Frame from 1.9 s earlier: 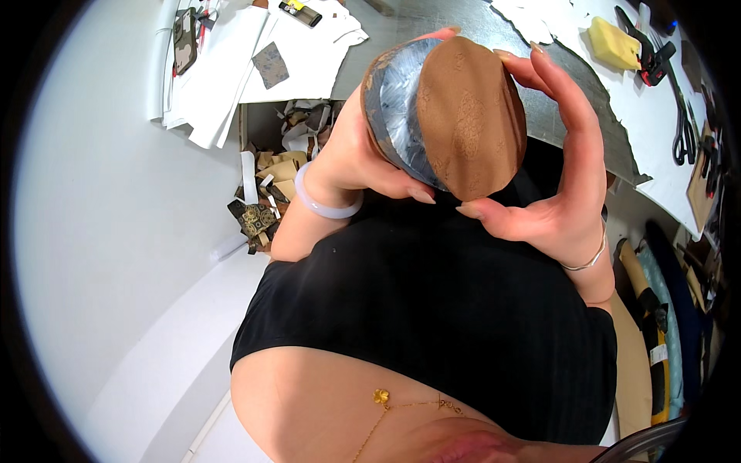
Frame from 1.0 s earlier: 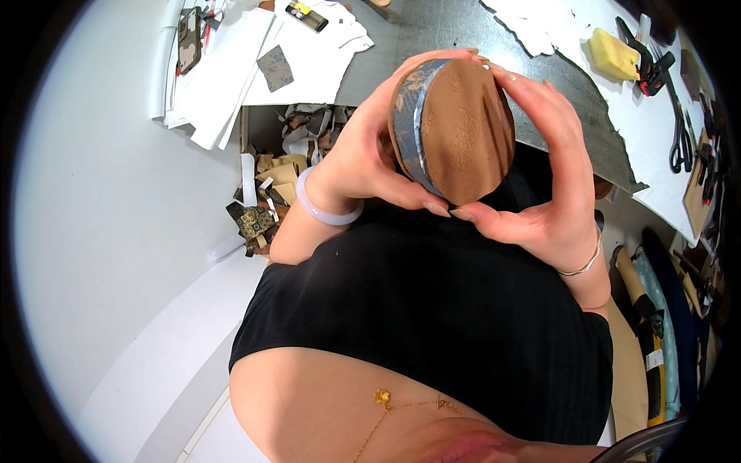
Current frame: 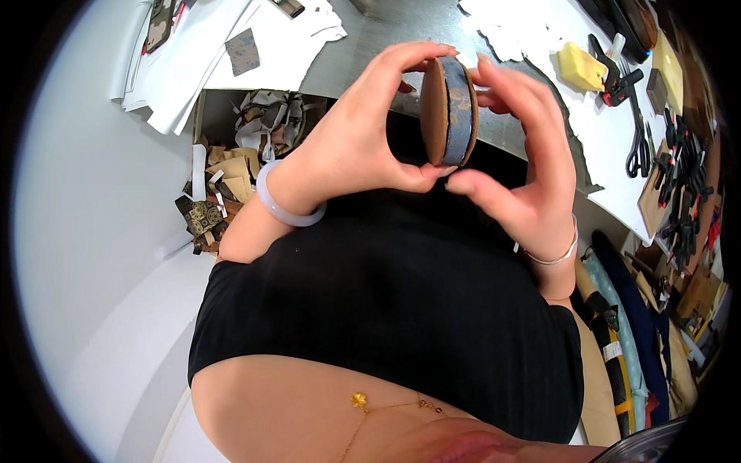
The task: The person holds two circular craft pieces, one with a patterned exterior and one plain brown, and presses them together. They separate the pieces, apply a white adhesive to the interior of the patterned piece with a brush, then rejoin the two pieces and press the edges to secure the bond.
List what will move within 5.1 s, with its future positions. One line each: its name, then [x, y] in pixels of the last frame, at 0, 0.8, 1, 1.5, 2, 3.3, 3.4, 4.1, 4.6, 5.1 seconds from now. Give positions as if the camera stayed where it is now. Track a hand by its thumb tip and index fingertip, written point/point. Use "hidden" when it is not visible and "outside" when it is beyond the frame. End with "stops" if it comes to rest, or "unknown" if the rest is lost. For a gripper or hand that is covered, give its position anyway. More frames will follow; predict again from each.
oval case with blue floral patterned rim: [447, 111] [394, 66] [414, 65] [444, 84] [448, 100] [458, 94] [458, 94] [455, 124] [452, 192] [452, 164]
plain brown oval leather cover: [471, 111] [397, 46] [417, 53] [445, 73] [449, 89] [462, 85] [463, 84] hidden hidden hidden
left hand: [436, 164]/[451, 52] [367, 43]/[423, 36] [379, 41]/[427, 43] [417, 96]/[429, 57] [414, 98]/[433, 75] [441, 103]/[456, 79] [437, 102]/[452, 77] [435, 103]/[439, 77] [416, 149]/[441, 127] [420, 114]/[448, 110]
right hand: [452, 183]/[489, 62] [420, 126]/[440, 60] [441, 94]/[450, 56] [481, 109]/[479, 82] [478, 117]/[475, 88] [477, 113]/[482, 88] [476, 112]/[481, 89] [485, 151]/[490, 86] [469, 260]/[488, 141] [463, 224]/[496, 107]

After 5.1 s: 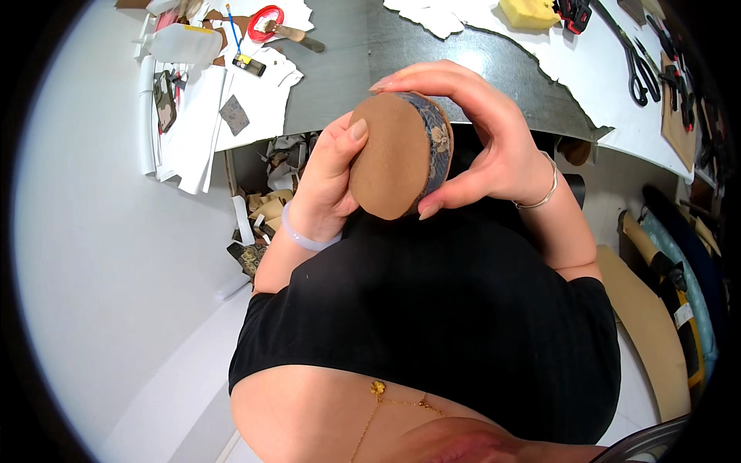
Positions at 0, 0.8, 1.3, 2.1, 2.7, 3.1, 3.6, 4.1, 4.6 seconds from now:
oval case with blue floral patterned rim: [396, 155] [391, 107] [399, 88] [385, 38] [450, 63] [457, 70] [461, 71] [463, 63] [476, 95]
plain brown oval leather cover: hidden hidden hidden [379, 8] [457, 30] [469, 34] [469, 41] [455, 40] [461, 73]
left hand: [352, 123]/[395, 107] [375, 102]/[367, 78] [371, 100]/[364, 81] [340, 150]/[317, 31] [424, 93]/[407, 38] [450, 115]/[423, 49] [461, 124]/[433, 44] [445, 121]/[409, 55] [323, 148]/[298, 100]
right hand: [422, 208]/[394, 89] [437, 78]/[427, 61] [470, 79]/[463, 48] outside outside outside outside/[514, 7] outside/[492, 6] outside/[491, 15]

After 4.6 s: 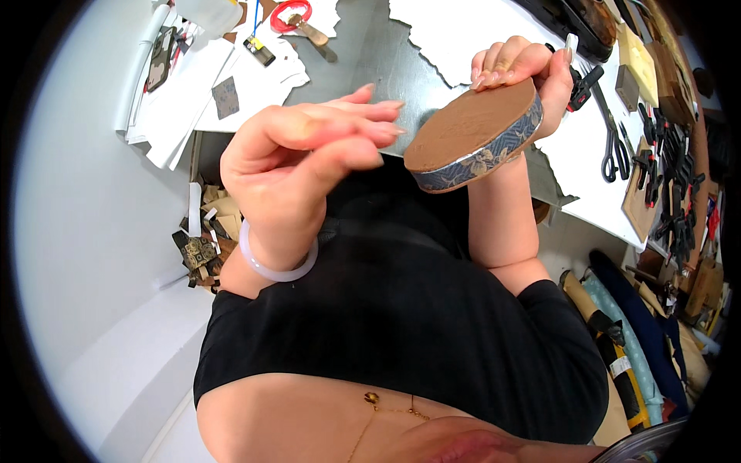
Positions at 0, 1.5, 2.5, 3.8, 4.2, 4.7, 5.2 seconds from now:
oval case with blue floral patterned rim: [477, 148] [497, 195] [508, 200] [459, 161] [469, 169] [476, 171] [474, 173]
plain brown oval leather cover: [470, 125] [494, 172] [504, 178] [458, 144] [469, 150] [477, 149] [476, 153]
left hand: [351, 161]/[339, 104] [429, 214]/[452, 163] [433, 216]/[453, 164] [457, 228]/[473, 162] [416, 204]/[416, 184] [420, 209]/[432, 192] [427, 216]/[438, 196]
right hand: [569, 56]/[516, 83] [598, 87]/[547, 113] [627, 123]/[556, 137] [595, 118]/[507, 117] [614, 144]/[527, 124] [625, 160]/[535, 134] [609, 170]/[551, 137]

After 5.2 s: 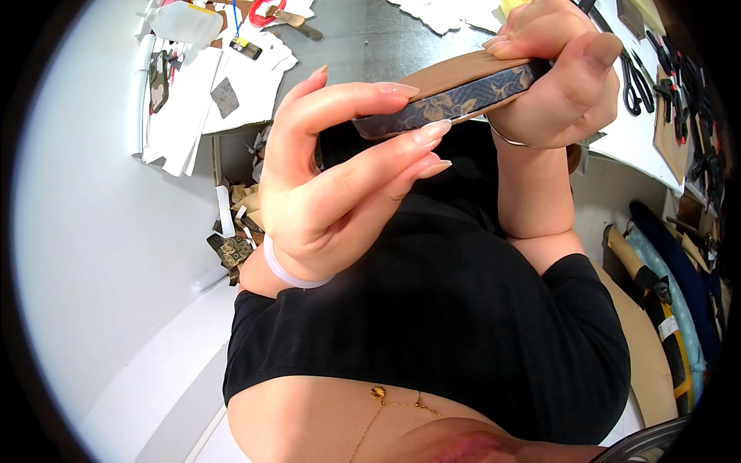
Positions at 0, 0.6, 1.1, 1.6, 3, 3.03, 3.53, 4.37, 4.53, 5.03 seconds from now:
oval case with blue floral patterned rim: [452, 100] [437, 99] [467, 76] [433, 80] [445, 94] [445, 92] [486, 57] [383, 35] [351, 51] [354, 63]
plain brown oval leather cover: [447, 76] [432, 80] [458, 61] [423, 62] [455, 60] [456, 59] [476, 41] hidden hidden hidden
left hand: [417, 161]/[420, 134] [301, 213]/[273, 168] [266, 129]/[268, 120] [364, 99]/[367, 10] [428, 133]/[322, 28] [426, 133]/[324, 31] [279, 117]/[234, 57] [380, 34]/outside [354, 60]/[355, 21] [358, 73]/[351, 38]
right hand: [613, 67]/[532, 43] [583, 34]/[495, 38] outside/[504, 22] outside/[473, 21] [560, 2]/[499, 28] [560, 2]/[499, 29] outside/[509, 16] [445, 9]/[396, 9] [402, 36]/[391, 9] [394, 70]/[385, 44]

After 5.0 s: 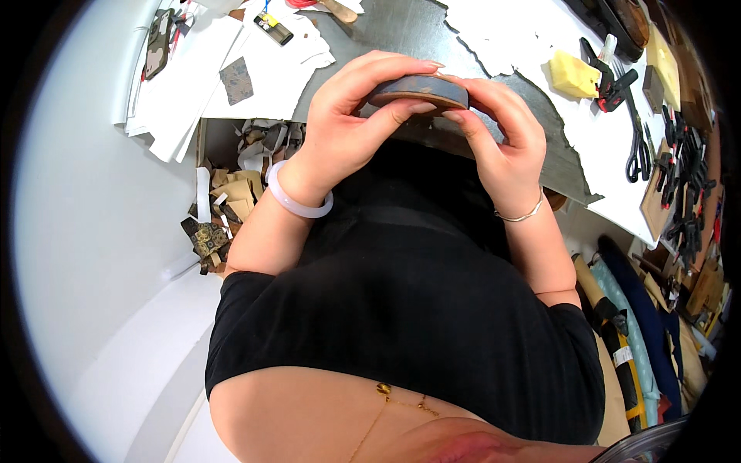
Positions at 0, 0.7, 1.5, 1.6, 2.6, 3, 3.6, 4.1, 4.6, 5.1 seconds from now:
oval case with blue floral patterned rim: [419, 93] [415, 94] [420, 173] [419, 190] [445, 182] [439, 194] [439, 197] [415, 152] [427, 142] [436, 135]
plain brown oval leather cover: hidden hidden [437, 176] [435, 189] [485, 179] [493, 185] [489, 188] hidden hidden hidden
left hand: [421, 106]/[430, 69] [426, 110]/[432, 77] [416, 188]/[451, 83] [415, 179]/[442, 105] [417, 162]/[441, 147] [402, 184]/[441, 157] [406, 186]/[437, 153] [395, 161]/[387, 117] [404, 160]/[403, 123] [424, 108]/[424, 75]
right hand: [455, 112]/[456, 84] [453, 113]/[454, 86] [457, 131]/[438, 97] [442, 150]/[438, 114] [434, 246]/[437, 118] [468, 251]/[426, 113] [468, 253]/[431, 118] [471, 166]/[465, 127] [485, 158]/[479, 120] [480, 165]/[487, 96]

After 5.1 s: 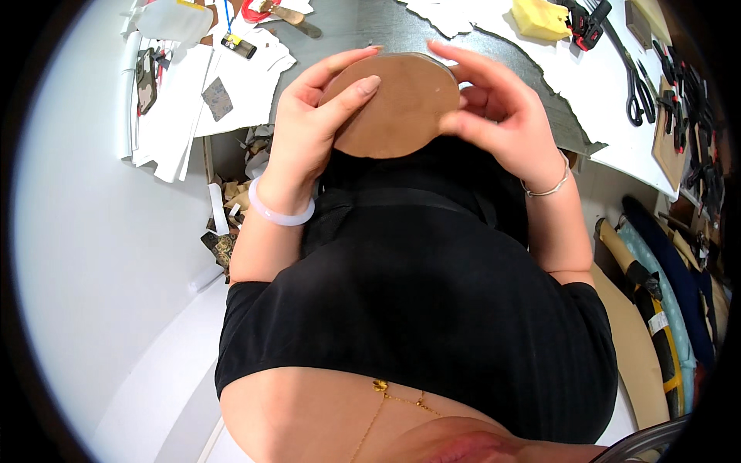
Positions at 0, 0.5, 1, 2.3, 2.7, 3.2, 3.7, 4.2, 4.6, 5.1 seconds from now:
oval case with blue floral patterned rim: [391, 105] [396, 134] [400, 126] [404, 88] [403, 94] [419, 84] [398, 65] [405, 55] [405, 55] [411, 59]
left hand: [373, 81]/[372, 51] [378, 105]/[383, 78] [393, 106]/[385, 75] [384, 111]/[388, 73] [384, 108]/[388, 82] [395, 101]/[407, 72] [364, 36]/[377, 34] [364, 35]/[387, 30] stops
right hand: [442, 125]/[434, 54] [449, 175]/[428, 82] [436, 123]/[431, 70] [454, 94]/[444, 66] [457, 92]/[442, 69] [452, 89]/[439, 66] [441, 47]/[421, 13] [404, 101]/[406, 15] [399, 105]/[405, 7] [402, 108]/[407, 6]

